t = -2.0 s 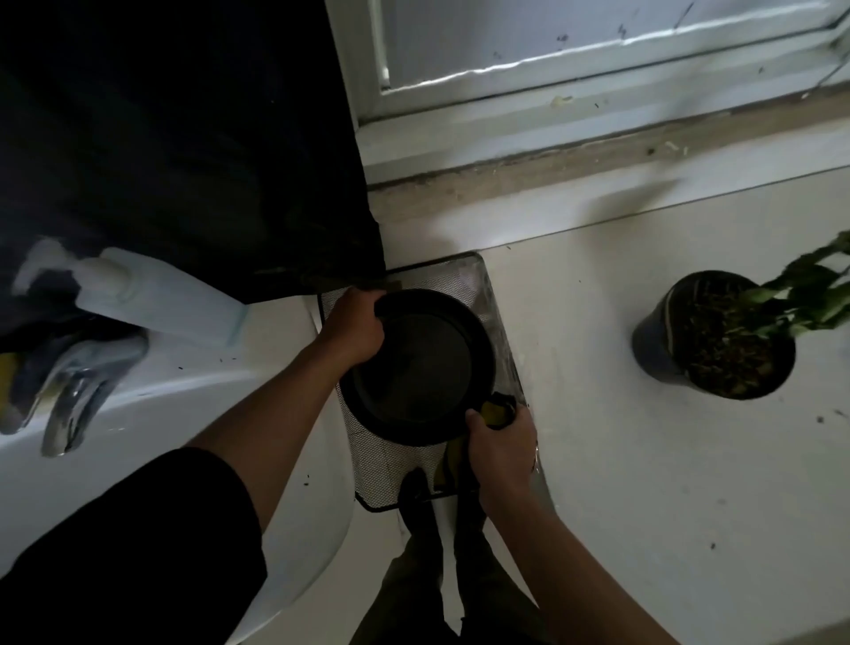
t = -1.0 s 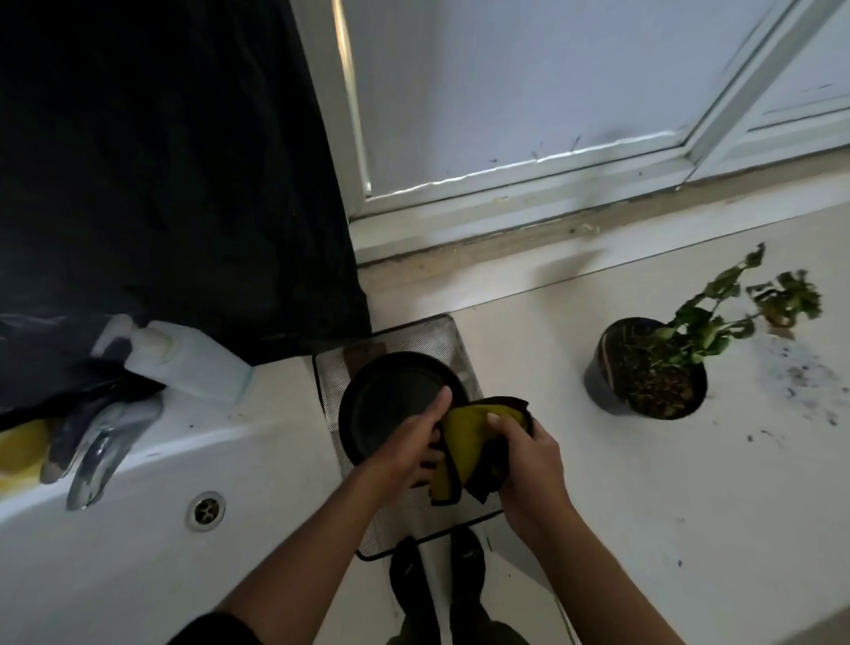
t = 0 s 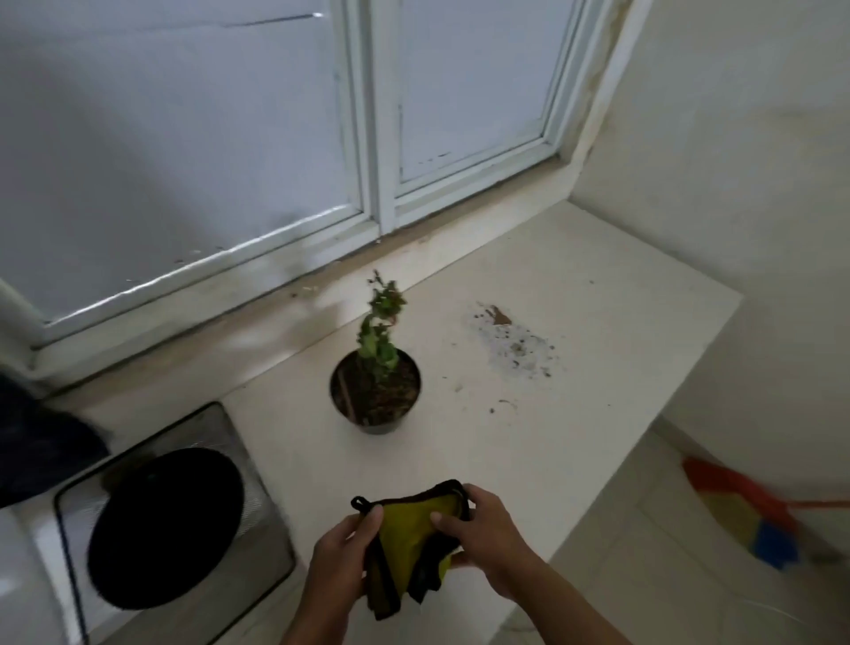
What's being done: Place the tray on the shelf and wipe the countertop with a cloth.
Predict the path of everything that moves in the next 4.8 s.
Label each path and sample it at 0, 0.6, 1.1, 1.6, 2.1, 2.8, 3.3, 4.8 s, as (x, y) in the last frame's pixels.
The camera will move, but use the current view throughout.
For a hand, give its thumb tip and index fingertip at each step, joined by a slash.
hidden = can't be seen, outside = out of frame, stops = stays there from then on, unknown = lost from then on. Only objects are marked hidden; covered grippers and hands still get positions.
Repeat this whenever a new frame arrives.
yellow cloth with black trim: (412, 540) (542, 471) (522, 385) (524, 356) (555, 326) (549, 365) (536, 373) (507, 359)
left hand: (383, 510)/(390, 521) (518, 428)/(510, 441) (502, 358)/(490, 368) (482, 334)/(491, 345) (541, 301)/(535, 303) (515, 359)/(498, 365) (559, 358)/(516, 360) (524, 353)/(491, 340)
right hand: (433, 521)/(439, 500) (557, 437)/(556, 421) (528, 355)/(525, 345) (544, 326)/(561, 335) (571, 337)/(539, 323) (565, 345)/(557, 339) (583, 370)/(532, 315) (583, 368)/(536, 308)

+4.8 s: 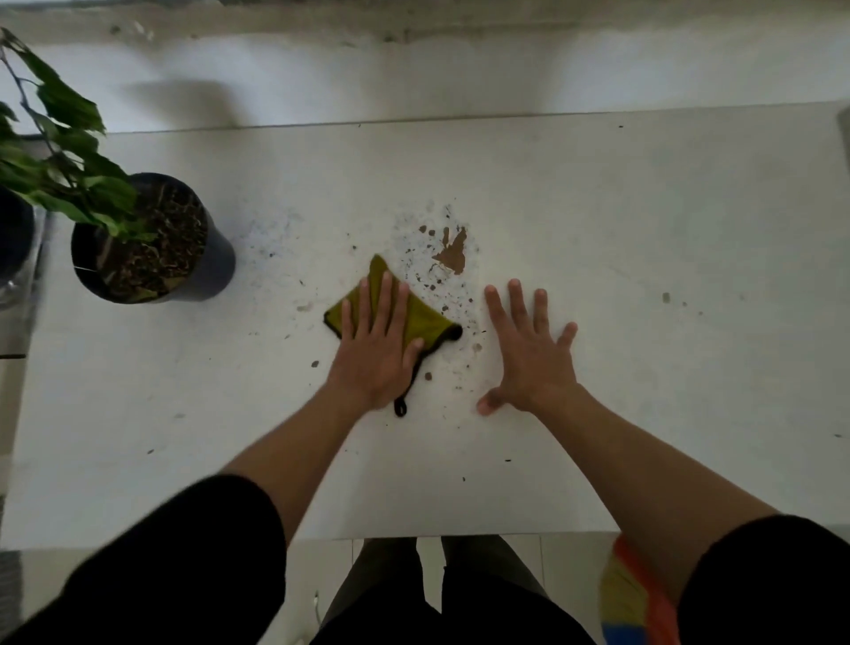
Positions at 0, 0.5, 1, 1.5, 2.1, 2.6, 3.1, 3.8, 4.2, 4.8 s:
yellow cloth with black trim: (389, 323) (430, 411) (471, 331) (506, 418) (432, 363) (395, 420) (304, 306) (312, 394) (269, 356) (248, 362)
left hand: (418, 333)/(396, 283) (454, 459)/(458, 398) (500, 357)/(489, 304) (528, 461)/(535, 403) (448, 386)/(454, 337) (414, 457)/(411, 403) (327, 312)/(304, 274) (343, 416)/(320, 368) (301, 368)/(272, 324) (288, 376)/(248, 326)
right hand: (475, 414)/(499, 286) (475, 413)/(499, 288) (526, 331)/(561, 268) (531, 334)/(563, 273) (522, 346)/(545, 292) (492, 351)/(526, 303) (434, 313)/(419, 303) (400, 315)/(398, 317) (363, 306)/(352, 301) (332, 355)/(320, 284)

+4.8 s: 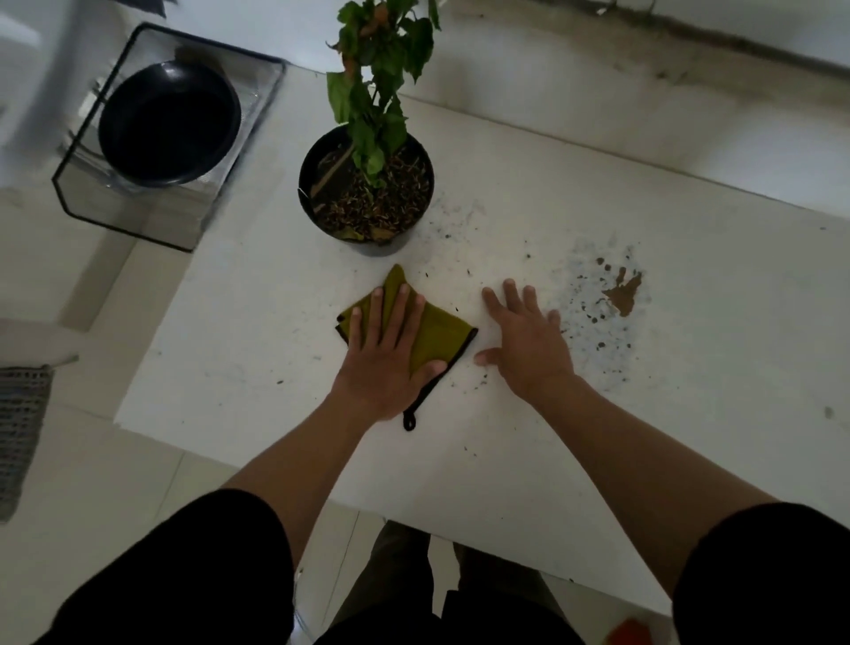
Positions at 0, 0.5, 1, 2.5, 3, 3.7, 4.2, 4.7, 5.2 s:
yellow cloth with black trim: (405, 332) (386, 421) (306, 309) (255, 406) (412, 290) (472, 368) (514, 304) (500, 337) (485, 489)
left hand: (441, 360)/(414, 299) (430, 442)/(388, 389) (340, 315)/(300, 276) (272, 420)/(237, 381) (413, 310)/(397, 267) (496, 407)/(501, 357) (511, 312)/(503, 262) (522, 376)/(537, 334) (490, 517)/(505, 513)
right hand: (479, 354)/(493, 283) (481, 351)/(496, 294) (480, 354)/(493, 292) (290, 405)/(272, 309) (433, 313)/(426, 301) (530, 350)/(536, 267) (562, 310)/(560, 280) (560, 358)/(567, 306) (537, 405)/(519, 380)

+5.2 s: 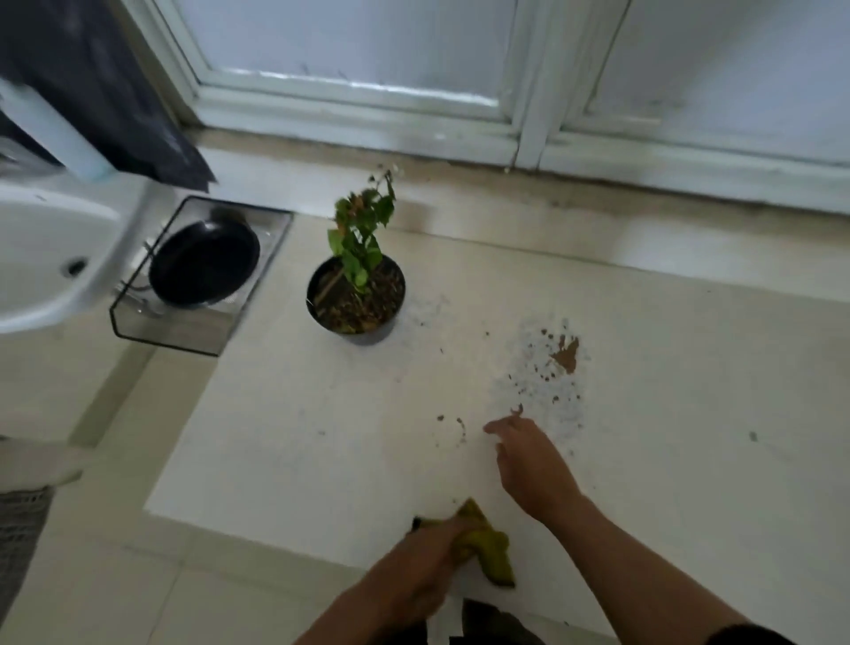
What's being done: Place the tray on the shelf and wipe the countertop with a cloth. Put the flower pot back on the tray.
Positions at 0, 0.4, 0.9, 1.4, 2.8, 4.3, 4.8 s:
round black tray: (203, 263) (203, 263) (203, 263) (203, 263) (179, 241) (517, 403) (546, 394)
yellow cloth with black trim: (474, 539) (384, 448) (293, 432) (263, 417) stops
left hand: (474, 550)/(487, 548) (364, 425)/(378, 418) (277, 413)/(289, 389) (208, 412)/(209, 394) (114, 257)/(109, 238) (441, 395)/(443, 380) (475, 384)/(476, 367)
right hand: (506, 452)/(489, 432) (398, 399)/(390, 425) (275, 410)/(290, 403) (253, 392)/(266, 376) (232, 231)/(236, 221) (592, 406)/(594, 392) (615, 403)/(618, 392)

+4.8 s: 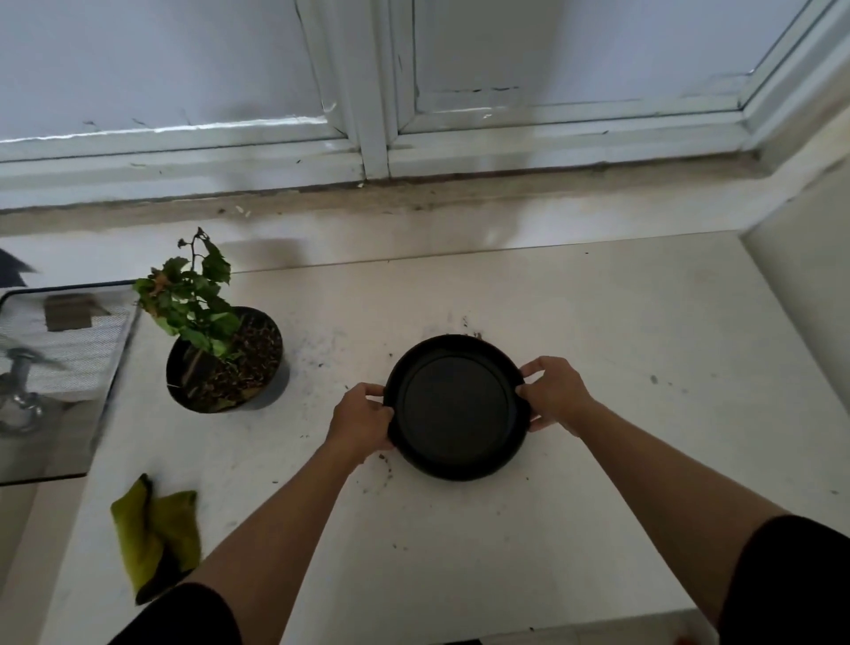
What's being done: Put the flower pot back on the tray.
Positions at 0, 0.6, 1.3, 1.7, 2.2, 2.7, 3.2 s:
plant in a black pot: (226, 359) (226, 359) (232, 361) (234, 360) (321, 339) (459, 372) (464, 385)
left hand: (384, 417)/(383, 398) (325, 408)/(335, 411) (148, 362)/(167, 354) (156, 366)/(183, 358) (240, 343)/(265, 329) (391, 367)/(407, 355) (399, 379)/(411, 365)
right hand: (523, 393)/(524, 381) (434, 340)/(428, 341) (264, 312)/(260, 319) (272, 318)/(263, 319) (367, 302)/(355, 306) (520, 346)/(499, 345) (527, 361)/(506, 358)

